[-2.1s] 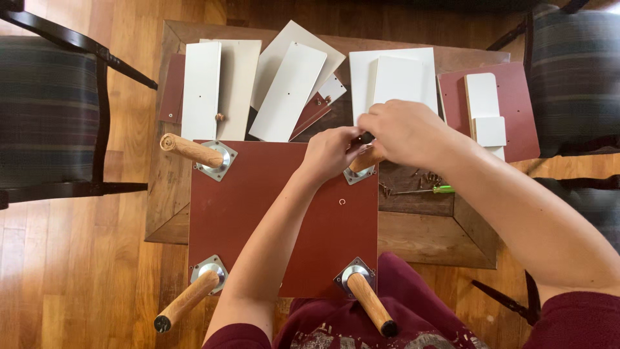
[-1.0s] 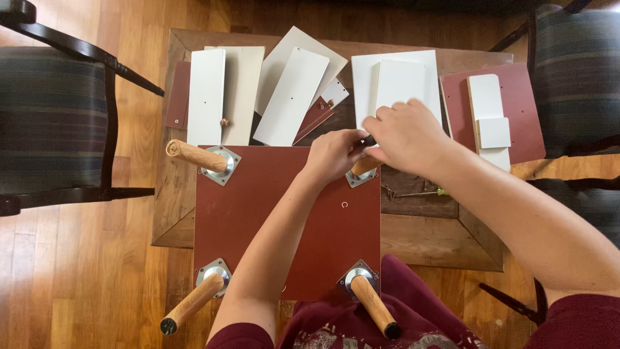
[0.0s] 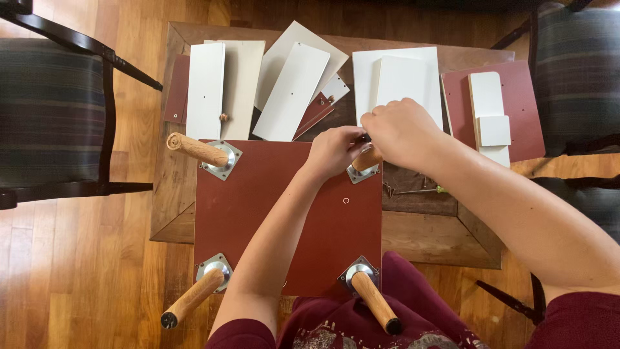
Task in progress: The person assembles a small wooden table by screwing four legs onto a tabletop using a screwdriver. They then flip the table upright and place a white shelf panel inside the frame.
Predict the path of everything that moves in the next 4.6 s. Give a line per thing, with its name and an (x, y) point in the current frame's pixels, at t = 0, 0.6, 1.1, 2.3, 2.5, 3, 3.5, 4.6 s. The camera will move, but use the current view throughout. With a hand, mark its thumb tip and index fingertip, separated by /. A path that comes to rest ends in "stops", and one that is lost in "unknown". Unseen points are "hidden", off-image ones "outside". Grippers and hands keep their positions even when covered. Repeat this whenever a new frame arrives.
left hand: (366, 145)/(365, 135) (368, 142)/(368, 133) (366, 144)/(367, 137) (366, 144)/(360, 142) (362, 144)/(362, 139) (365, 143)/(369, 141) (360, 144)/(367, 138) (340, 151)/(344, 127)
right hand: (369, 143)/(375, 130) (367, 142)/(379, 129) (372, 145)/(382, 132) (372, 150)/(380, 136) (365, 147)/(383, 136) (370, 145)/(388, 135) (363, 140)/(386, 139) (363, 141)/(371, 129)

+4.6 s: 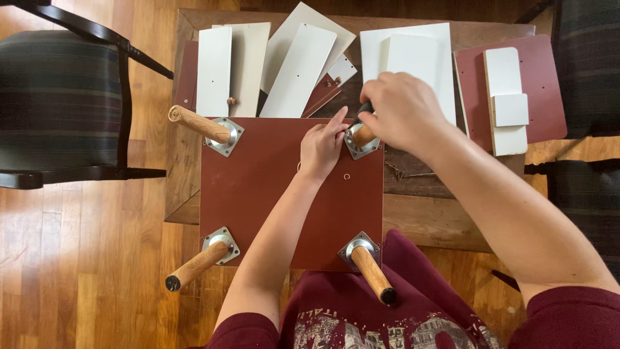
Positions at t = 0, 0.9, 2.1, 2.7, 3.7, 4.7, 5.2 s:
black-handled screwdriver: (364, 111) (359, 115) (360, 116) (347, 122) hidden hidden hidden
left hand: (342, 131)/(345, 107) (341, 136)/(343, 101) (343, 135)/(341, 101) (344, 134)/(343, 105) (350, 134)/(352, 127) (352, 136)/(354, 130) (354, 132)/(356, 124)
right hand: (362, 117)/(370, 104) (357, 121)/(364, 108) (358, 123)/(364, 111) (353, 127)/(353, 117) (344, 130)/(355, 121) (343, 130)/(364, 123) (351, 129)/(367, 121)

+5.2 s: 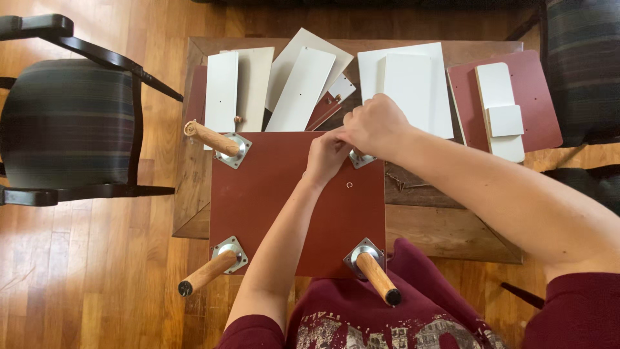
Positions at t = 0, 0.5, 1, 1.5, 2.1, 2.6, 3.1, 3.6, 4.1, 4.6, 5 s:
black-handled screwdriver: hidden hidden hidden hidden hidden hidden hidden hidden (364, 125) (416, 222) (377, 255)
left hand: (353, 143)/(355, 135) (347, 142)/(350, 134) (351, 140)/(347, 138) (351, 135)/(348, 125) (351, 135)/(351, 126) (348, 136)/(346, 134) (348, 139)/(350, 129) (346, 139)/(350, 123) (349, 153)/(350, 135) (313, 225)/(312, 216) (234, 270)/(193, 271)
right hand: (350, 139)/(364, 131) (351, 143)/(355, 128) (354, 136)/(355, 128) (340, 134)/(361, 125) (348, 137)/(357, 123) (351, 145)/(352, 125) (343, 140)/(357, 123) (341, 138)/(357, 128) (371, 131)/(372, 121) (397, 196)/(396, 193) (359, 266)/(369, 230)

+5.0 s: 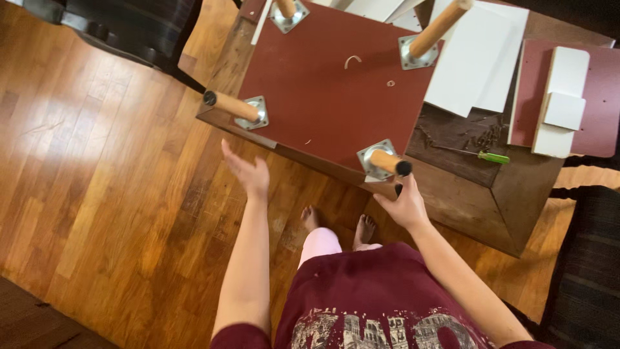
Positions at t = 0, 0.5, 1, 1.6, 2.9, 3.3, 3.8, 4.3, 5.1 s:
small red and white table frame with wooden legs: (334, 89) (354, 100) (349, 105) (373, 104) (384, 100) (381, 88) (375, 88) (379, 72) (370, 91)
left hand: (257, 158)/(221, 142) (263, 139)/(260, 129) (255, 132)/(247, 112) (266, 93)/(264, 76) (309, 68)/(306, 66) (272, 106)/(277, 95) (279, 176)/(278, 176) (270, 129)/(270, 120) outside
right hand: (378, 194)/(401, 164) (404, 186)/(417, 176) (422, 188)/(431, 182) (486, 122)/(500, 113) (460, 108)/(470, 107) (489, 150)/(487, 146) (405, 214)/(414, 212) (454, 182)/(455, 179) (508, 48)/(518, 49)

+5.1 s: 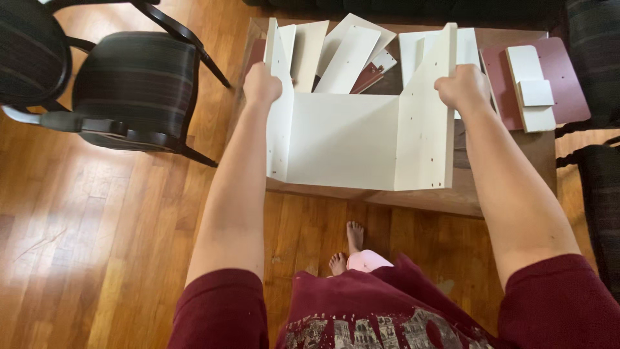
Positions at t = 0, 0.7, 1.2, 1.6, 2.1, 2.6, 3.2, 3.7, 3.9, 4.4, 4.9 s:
black-handled screwdriver: hidden (455, 58) (471, 143) (489, 214) (453, 202) (431, 185) (437, 176) (443, 168) stops
white shelf panel with red underside: (457, 53) (457, 53) (457, 53) (457, 53) (457, 53) (457, 53) (482, 83) (541, 66) (587, 69) (557, 144) (407, 174)
left hand: (275, 78)/(270, 74) (272, 88)/(256, 53) (366, 161)/(368, 147) (413, 226)/(416, 224) (425, 210)/(424, 204) (412, 204)/(408, 201) (417, 201)/(413, 200) (414, 193)/(414, 190) (437, 168)/(438, 166) (482, 154)/(475, 134) (356, 192)/(356, 175)
right hand: (438, 87)/(446, 85) (439, 76)/(450, 75) (461, 135)/(473, 123) (471, 197)/(467, 197) (457, 199)/(453, 199) (430, 188)/(429, 188) (418, 151)/(412, 154) (467, 142)/(471, 144) (508, 153)/(502, 146) (557, 172)/(536, 158) (487, 175)/(509, 126)

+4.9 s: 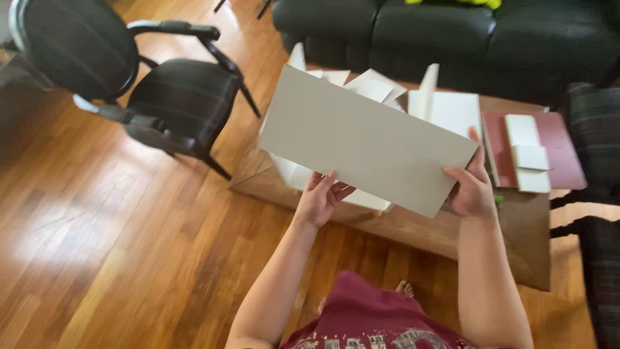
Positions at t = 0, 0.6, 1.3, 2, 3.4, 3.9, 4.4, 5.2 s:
white shelf panel with red underside: (366, 140) (269, 172) (278, 210) (303, 199) (334, 150) (329, 152) (325, 151) (318, 127)
left hand: (332, 171)/(335, 159) (244, 187)/(265, 173) (250, 191)/(275, 181) (271, 182)/(288, 169) (307, 200)/(314, 200) (304, 182)/(310, 181) (306, 185)/(308, 182) (305, 161)/(304, 156)
right hand: (447, 167)/(468, 126) (374, 199)/(369, 190) (308, 226)/(303, 205) (328, 210)/(323, 192) (345, 174)/(349, 169) (342, 180)/(340, 175) (339, 184)/(336, 181) (372, 225)/(372, 226)

